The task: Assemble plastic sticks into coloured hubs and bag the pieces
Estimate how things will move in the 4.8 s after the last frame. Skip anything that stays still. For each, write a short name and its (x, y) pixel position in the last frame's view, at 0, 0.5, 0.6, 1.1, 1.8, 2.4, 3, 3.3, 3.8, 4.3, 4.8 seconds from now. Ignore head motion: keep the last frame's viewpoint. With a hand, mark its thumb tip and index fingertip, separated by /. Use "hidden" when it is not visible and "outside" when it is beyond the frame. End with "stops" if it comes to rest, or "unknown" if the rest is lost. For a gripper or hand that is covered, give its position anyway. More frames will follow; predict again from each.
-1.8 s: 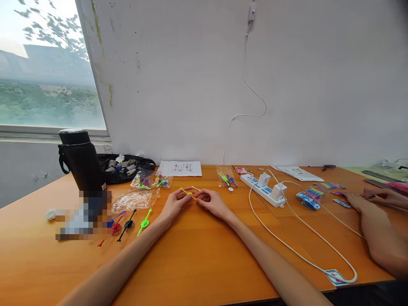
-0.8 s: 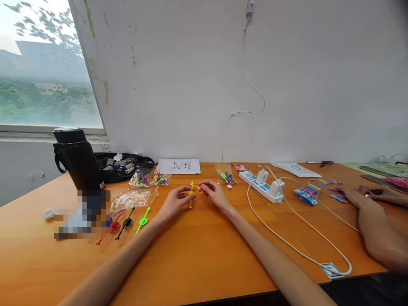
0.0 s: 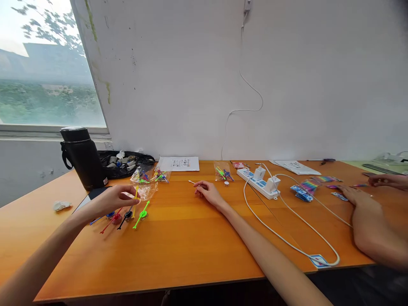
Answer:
yellow spinner arrow with hub: (136, 196) (133, 216) (134, 215) (134, 212) (135, 209) stops
white round hub: (226, 183) (226, 183) (226, 183) (226, 183) (210, 186) (194, 189) (186, 192) (186, 192) (185, 192) (186, 185) (187, 185)
left hand: (141, 202)/(135, 202) (146, 208)/(141, 209) (146, 207)/(141, 209) (171, 188)/(169, 192) (191, 200)/(187, 202) (190, 193)/(190, 187) (192, 192)/(191, 190) (192, 193)/(190, 190) (192, 194)/(190, 189) (190, 187)/(190, 184) (190, 188)/(192, 184)
right hand: (197, 187)/(195, 187) (196, 188)/(194, 188) (197, 188)/(194, 188) (196, 189)/(194, 189) (217, 184)/(214, 183) (194, 191)/(190, 187) (203, 189)/(201, 187) (204, 188)/(204, 189) (201, 188)/(201, 189) (198, 185)/(197, 185) (197, 183)/(199, 182)

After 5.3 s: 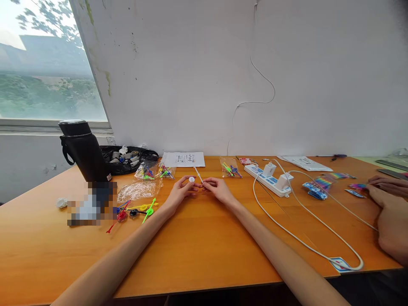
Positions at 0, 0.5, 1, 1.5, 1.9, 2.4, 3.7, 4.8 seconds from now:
white plastic arrow stick: (199, 175) (194, 177) (194, 180) (195, 181) (193, 181) (193, 181) (193, 182) hidden
left hand: (196, 181)/(197, 178) (197, 182)/(196, 179) (199, 185)/(199, 179) (199, 185)/(200, 180) (197, 182)/(196, 175) (196, 181)/(197, 184) (195, 181)/(196, 181) (150, 199)/(151, 188)
right hand: (202, 182)/(201, 183) (201, 184)/(201, 187) (200, 185)/(201, 190) (200, 185)/(202, 190) (199, 186)/(201, 190) (198, 186)/(199, 192) (199, 190)/(198, 192) (204, 188)/(202, 189)

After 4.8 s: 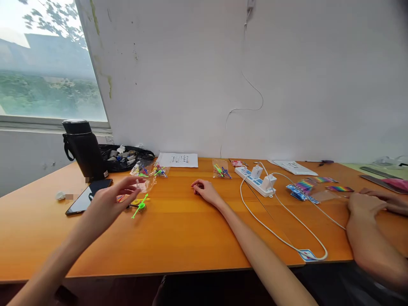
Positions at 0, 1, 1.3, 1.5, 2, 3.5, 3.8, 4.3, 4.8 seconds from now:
clear plastic bag: (142, 185) (142, 185) (142, 185) (142, 185) (142, 185) (122, 188) (124, 186) (153, 182) (166, 177)
left hand: (140, 192)/(143, 183) (99, 212)/(95, 218) (137, 189)/(134, 192) (183, 183)/(180, 187) (186, 192)/(184, 194) (158, 186)/(154, 183) (155, 189)/(155, 188) (179, 184)/(180, 182) (188, 194)/(200, 180)
right hand: (193, 187)/(192, 188) (194, 188)/(191, 189) (195, 187)/(192, 188) (202, 184)/(199, 185) (204, 185)/(200, 186) (203, 186)/(199, 187) (203, 186)/(199, 187) (200, 184)/(199, 186) (195, 185)/(195, 181)

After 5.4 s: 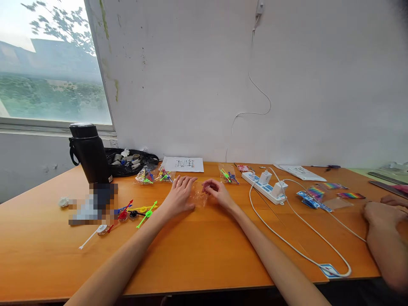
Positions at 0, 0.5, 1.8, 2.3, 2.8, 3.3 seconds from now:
green spinner arrow with hub: (148, 214) (148, 214) (148, 214) (163, 197) (180, 177) (200, 153)
clear plastic bag: (198, 196) (196, 190) (201, 181) (198, 177) (198, 178) (195, 177)
left hand: (193, 204)/(198, 181) (191, 199)/(192, 180) (196, 186)/(196, 168) (194, 181)/(188, 165) (201, 185)/(193, 168) (200, 185)/(191, 177)

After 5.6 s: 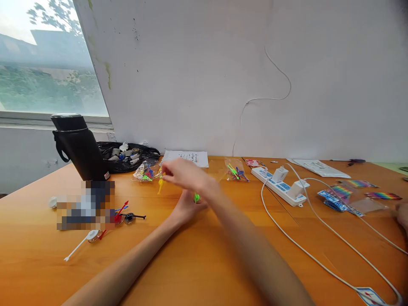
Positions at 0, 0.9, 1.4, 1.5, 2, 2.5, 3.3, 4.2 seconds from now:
yellow spinner arrow with hub: (161, 183) (204, 194) (203, 194) (201, 194) (197, 191) stops
black spinner arrow with hub: (130, 217) (130, 217) (130, 218) (130, 217) (181, 169) (206, 164) (192, 189) (191, 189)
red spinner arrow with hub: (118, 218) (118, 218) (118, 218) (118, 218) (118, 218) (118, 218) (118, 218) (162, 174)
clear plastic bag: hidden (209, 183) (208, 184) (208, 183) (202, 183) (202, 179) (203, 180) (197, 190)
right hand: (166, 177)/(167, 177) (207, 153)/(203, 156) (141, 225)/(147, 224) (147, 216)/(151, 217) (185, 156)/(187, 160) (211, 151)/(212, 157) (137, 212)/(126, 210) (170, 163)/(162, 166)

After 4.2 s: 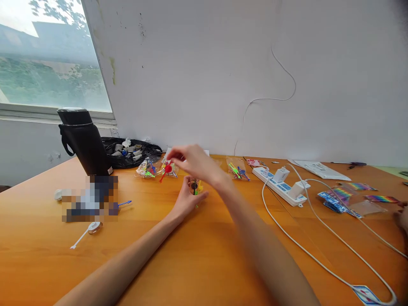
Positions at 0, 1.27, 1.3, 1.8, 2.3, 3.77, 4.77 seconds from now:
red spinner arrow with hub: (168, 169) (205, 188) (205, 188) (204, 188) (204, 188) (205, 188) hidden
blue spinner arrow with hub: (114, 208) (114, 208) (114, 208) (116, 207) (163, 169) (208, 172) hidden
clear plastic bag: (200, 187) (205, 179) (206, 180) (206, 180) (200, 188) (206, 179) (198, 201)
right hand: (175, 159)/(167, 161) (137, 207)/(131, 206) (132, 213)/(126, 211) (133, 214)/(129, 212) (172, 163)/(173, 170) (212, 160)/(214, 167) (176, 172)/(171, 171)

